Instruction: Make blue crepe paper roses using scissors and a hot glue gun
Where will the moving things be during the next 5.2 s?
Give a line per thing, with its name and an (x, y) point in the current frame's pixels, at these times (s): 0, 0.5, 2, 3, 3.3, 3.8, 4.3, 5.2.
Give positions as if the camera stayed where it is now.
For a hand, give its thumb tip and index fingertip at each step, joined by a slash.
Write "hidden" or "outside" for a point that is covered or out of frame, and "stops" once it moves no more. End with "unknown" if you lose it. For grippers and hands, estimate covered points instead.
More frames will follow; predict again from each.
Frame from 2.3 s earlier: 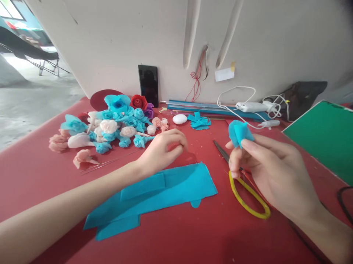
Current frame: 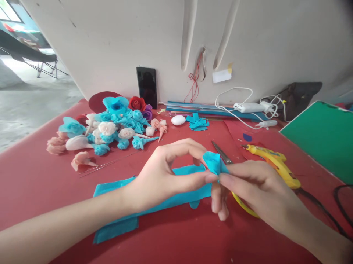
blue crepe paper rose: (214, 164) (209, 180) (218, 195) (214, 193) (219, 193) (218, 192) (210, 186) (214, 193)
left hand: (215, 178)/(213, 174) (214, 190)/(221, 189) (211, 189)/(211, 199) (212, 189)/(218, 188) (211, 189)/(212, 196) (208, 192)/(212, 198) (209, 191)/(216, 177) (218, 202)/(225, 182)
right hand: (214, 178)/(220, 214) (213, 189)/(233, 224) (216, 197)/(224, 227) (222, 202)/(210, 217) (223, 200)/(211, 212) (221, 201)/(217, 221) (222, 203)/(216, 223) (217, 208)/(228, 234)

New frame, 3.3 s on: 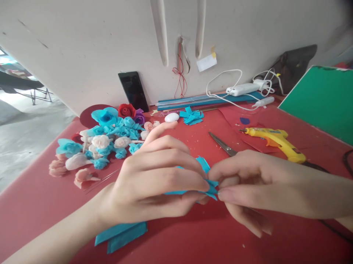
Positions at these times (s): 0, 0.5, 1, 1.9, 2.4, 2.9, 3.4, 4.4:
blue crepe paper rose: (210, 188) (210, 187) (201, 182) (205, 189) (200, 186) (201, 185) (207, 191) (216, 199)
left hand: (201, 186)/(202, 193) (200, 188)/(202, 195) (201, 187)/(203, 173) (207, 199)/(208, 178) (209, 203)/(210, 178) (205, 197)/(210, 179) (200, 189)/(209, 191) (206, 194)/(211, 205)
right hand: (214, 195)/(206, 208) (213, 195)/(214, 216) (214, 198)/(212, 218) (212, 203)/(227, 227) (215, 205)/(216, 223) (211, 200)/(220, 222) (212, 196)/(220, 219) (222, 204)/(248, 228)

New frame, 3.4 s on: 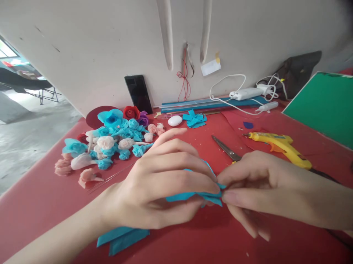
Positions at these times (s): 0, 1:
blue crepe paper rose: (213, 195) (221, 204)
left hand: (206, 193)/(216, 196) (212, 199)/(217, 210)
right hand: (217, 201)/(226, 225) (228, 209)/(254, 236)

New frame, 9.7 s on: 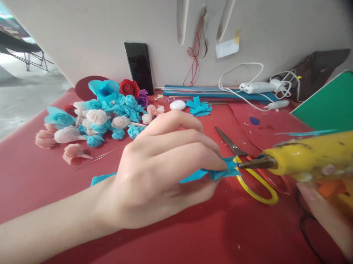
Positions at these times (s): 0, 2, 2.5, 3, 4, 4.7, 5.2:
blue crepe paper rose: (225, 169) (213, 162) (202, 162) (226, 169) (225, 172) (230, 178) (232, 181)
yellow hot glue gun: hidden hidden (278, 142) (293, 142) stops
left hand: (218, 159)/(227, 178) (209, 160)/(213, 167) (209, 168)/(206, 168) (216, 167)/(227, 176) (217, 170)/(230, 180) (219, 174)/(229, 184) (217, 174)/(234, 184)

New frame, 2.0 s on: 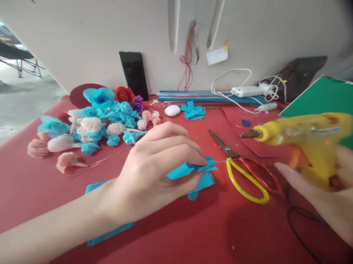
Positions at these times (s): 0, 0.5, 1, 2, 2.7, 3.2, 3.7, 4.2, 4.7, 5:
blue crepe paper rose: (203, 166) (195, 166) (213, 172) (212, 174) (217, 180) (218, 183) (218, 183) (217, 181) (218, 179) (217, 175)
left hand: (200, 163)/(202, 170) (201, 171)/(198, 171) (204, 170)/(213, 178) (205, 173)/(215, 182) (207, 176)/(215, 186) (205, 177)/(219, 185) (212, 181)/(217, 187) (209, 180)/(215, 186) (210, 181)/(222, 185) (210, 187)/(220, 154)

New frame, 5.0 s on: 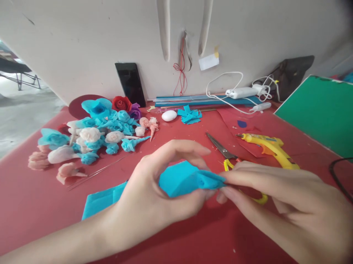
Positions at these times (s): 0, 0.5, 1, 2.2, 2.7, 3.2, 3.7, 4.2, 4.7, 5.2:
blue crepe paper rose: (210, 180) (210, 182) (206, 183) (208, 183) (207, 188) (207, 183) (207, 182) (205, 180) (206, 178) (207, 186)
left hand: (204, 191)/(210, 159) (218, 194)/(229, 196) (224, 200)/(229, 191) (211, 195)/(231, 187) (220, 197)/(231, 192) (215, 195)/(230, 198) (215, 193)/(227, 195) (214, 193)/(218, 189) (221, 196)/(224, 184) (217, 197)/(224, 198)
right hand: (230, 181)/(236, 205) (229, 191)/(225, 201) (228, 190)/(220, 202) (227, 185)/(229, 204) (228, 184)/(220, 197) (233, 187)/(225, 197) (232, 194)/(224, 198) (228, 190)/(223, 198) (226, 185)/(222, 193) (224, 193)/(231, 217)

